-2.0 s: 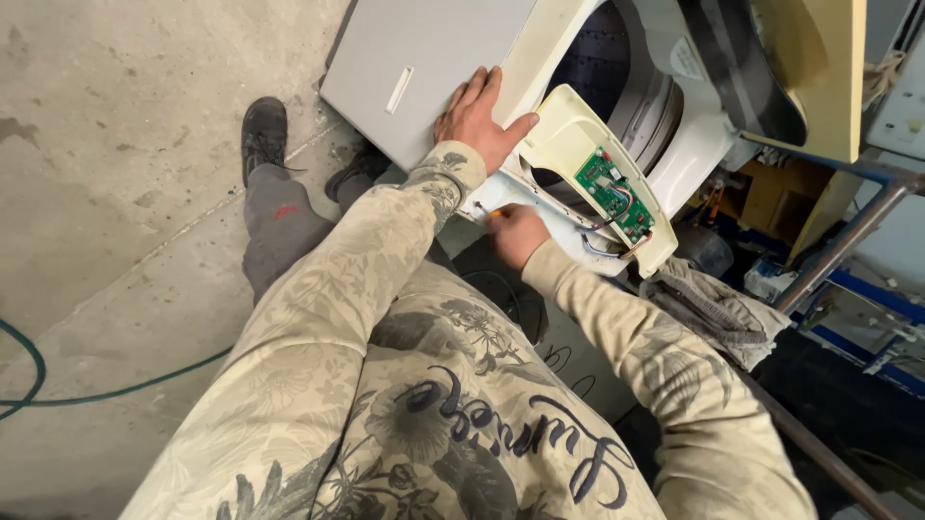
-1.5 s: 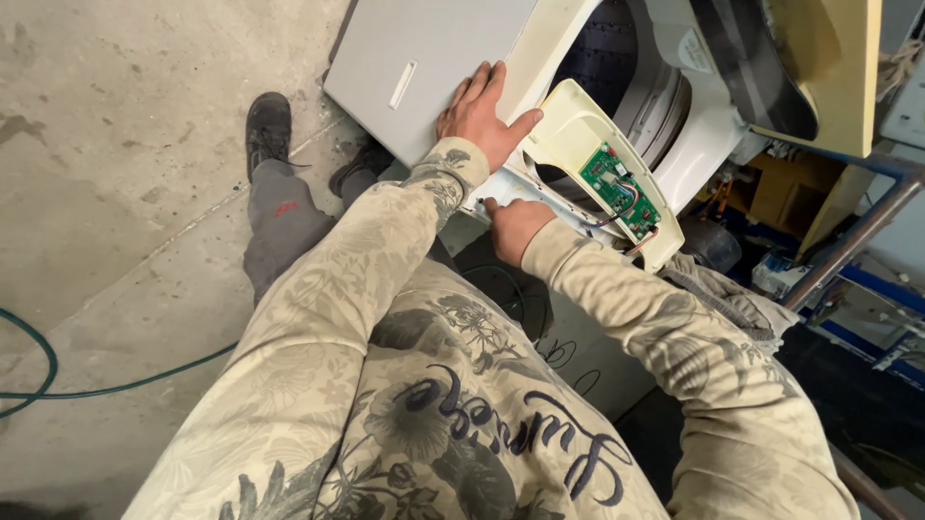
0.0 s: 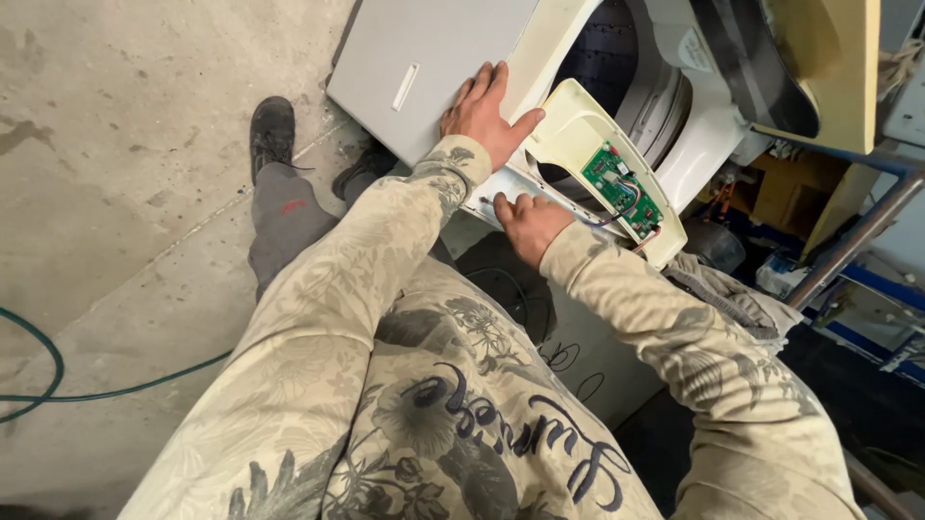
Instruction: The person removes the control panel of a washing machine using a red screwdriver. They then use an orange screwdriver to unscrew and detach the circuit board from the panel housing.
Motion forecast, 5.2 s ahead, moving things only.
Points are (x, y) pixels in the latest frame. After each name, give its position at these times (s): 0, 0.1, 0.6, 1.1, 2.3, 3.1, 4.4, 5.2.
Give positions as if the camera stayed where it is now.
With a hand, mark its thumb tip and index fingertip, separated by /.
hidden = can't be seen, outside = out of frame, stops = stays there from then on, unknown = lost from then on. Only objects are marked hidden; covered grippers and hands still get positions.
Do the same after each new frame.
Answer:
right hand: (510, 223)/(503, 201) (501, 217)/(503, 206) (505, 201)/(509, 199) (497, 215)/(509, 205) (496, 206)/(500, 192) (502, 220)/(512, 210) (500, 221)/(501, 197) (492, 202)/(495, 213)

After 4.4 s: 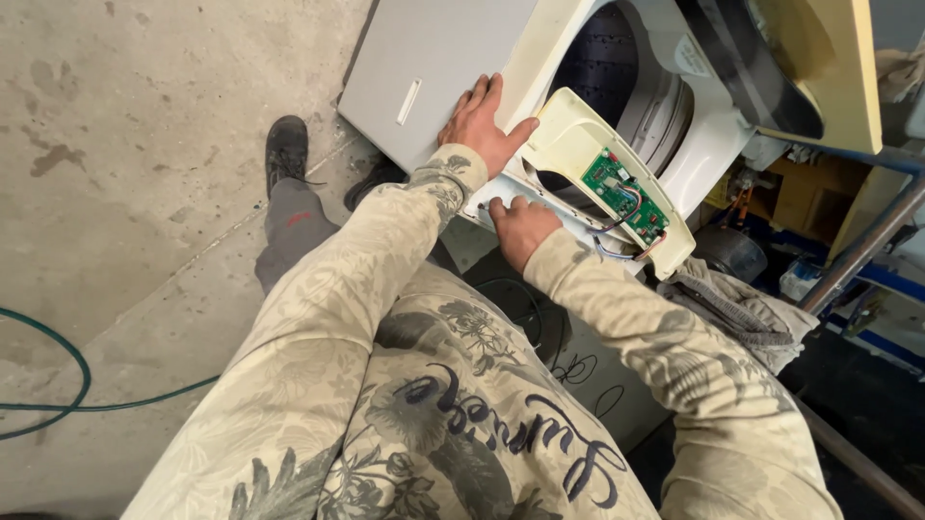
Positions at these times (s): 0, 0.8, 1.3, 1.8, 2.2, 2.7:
stubby orange screwdriver: (497, 211) (496, 213) (498, 211) (502, 211) (520, 228) (544, 250)
left hand: (533, 127)/(494, 73) (524, 144)/(494, 61) (444, 212)/(459, 150) (454, 211)/(482, 126) (444, 207)/(480, 132) (451, 218)/(476, 128)
right hand: (498, 229)/(499, 206) (490, 211)/(494, 222) (491, 211)/(496, 218) (494, 213)/(503, 214) (497, 226)/(505, 213) (536, 257)/(545, 247)

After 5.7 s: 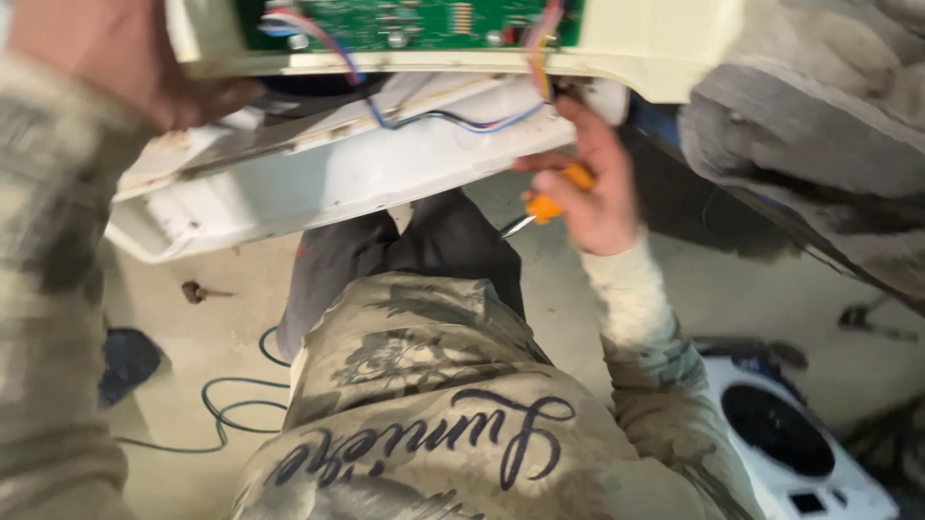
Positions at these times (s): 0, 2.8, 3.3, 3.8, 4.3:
stubby orange screwdriver: (554, 199) (616, 188) (605, 220) (514, 214) (155, 292)
cream control panel with green circuit board: (434, 26) hidden outside (294, 124) (342, 145)
right hand: (544, 180)/(562, 103) (591, 188)/(648, 97) (580, 208)/(608, 152) (520, 225)/(497, 183) (118, 293)/(103, 255)

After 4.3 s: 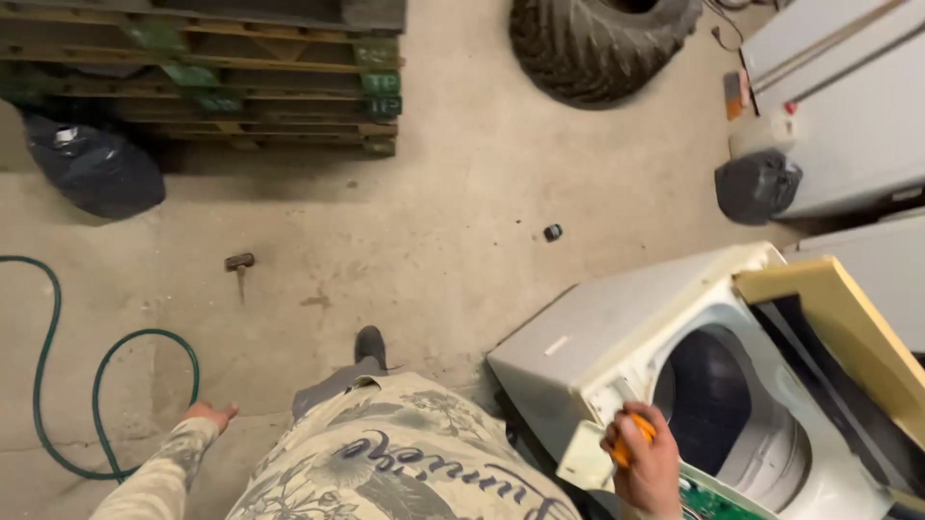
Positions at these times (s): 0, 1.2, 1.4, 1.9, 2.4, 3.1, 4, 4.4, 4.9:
stubby orange screwdriver: (629, 438) hidden hidden outside (355, 123) outside outside outside outside
small metal screw: hidden hidden hidden hidden (303, 145) (428, 505) outside outside outside
left hand: (247, 395)/(212, 396) (269, 207)/(258, 212) (265, 212)/(254, 213) outside (295, 143)/(302, 138) (420, 500)/(424, 494) outside (636, 382)/(641, 371) (596, 331)/(591, 329)
right hand: (625, 422)/(627, 406) outside outside outside (354, 133)/(382, 99) outside outside outside outside

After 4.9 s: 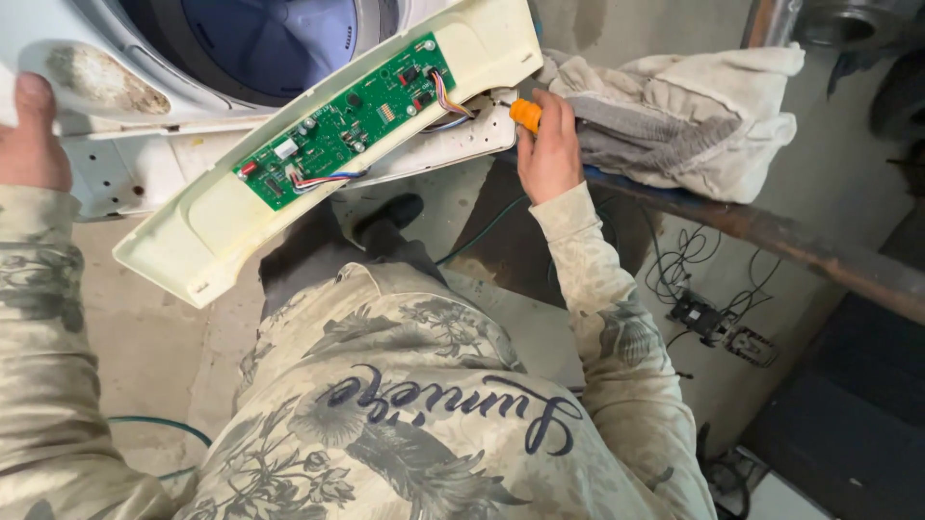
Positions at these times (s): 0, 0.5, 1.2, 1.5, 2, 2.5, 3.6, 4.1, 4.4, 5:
stubby orange screwdriver: (523, 114) (522, 108) (505, 103) (512, 101) (513, 110) (520, 135) (513, 110) (516, 112) (514, 110) (518, 102)
left hand: (28, 93)/(54, 76) (24, 114)/(51, 108) (20, 100)/(50, 85) (28, 94)/(26, 71) (52, 103)/(3, 63) (60, 116)/(7, 77) (58, 110)/(12, 70) (104, 69)/(15, 18) (396, 6)/(399, 49) (464, 17)/(457, 58)
right hand: (523, 130)/(539, 93) (525, 124)/(534, 82) (500, 119)/(521, 71) (509, 112)/(527, 86) (517, 100)/(545, 107) (520, 156)/(533, 130) (517, 131)/(513, 93) (521, 129)/(524, 98) (526, 116)/(526, 97) (520, 119)/(515, 107)

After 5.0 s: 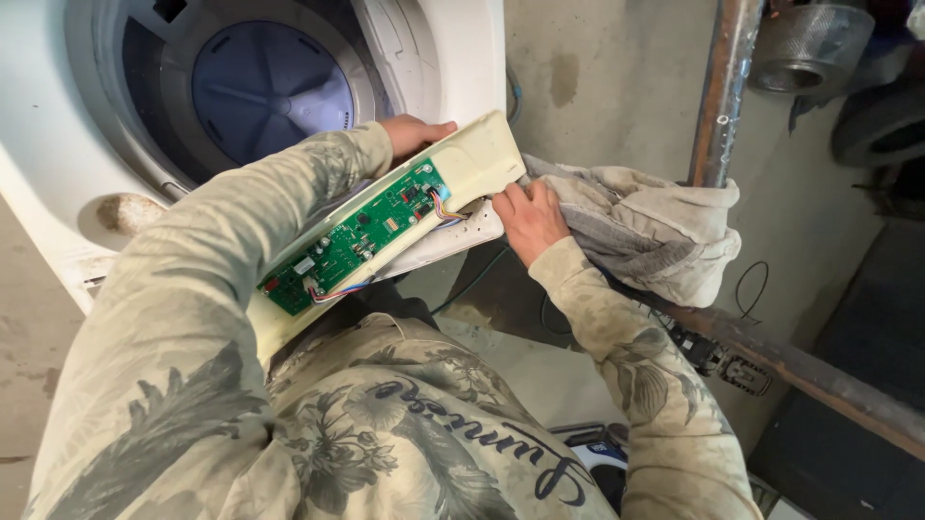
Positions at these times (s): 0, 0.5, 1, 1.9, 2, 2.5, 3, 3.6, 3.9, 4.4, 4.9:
left hand: (452, 125)/(447, 154) (448, 118)/(475, 143) (455, 119)/(482, 135) (456, 121)/(490, 152) (456, 122)/(492, 154) (454, 124)/(487, 157) (450, 119)/(484, 149) (455, 120)/(484, 151) (449, 118)/(481, 141) (449, 116)/(476, 140) (448, 118)/(472, 157)
right hand: (508, 214)/(502, 204) (495, 218)/(516, 200) (506, 220)/(525, 199) (498, 202)/(510, 217) (498, 209)/(512, 214) (505, 219)/(523, 204) (501, 216)/(520, 203) (504, 214)/(522, 200) (504, 212)/(516, 195) (501, 209)/(508, 198) (505, 204)/(522, 206)

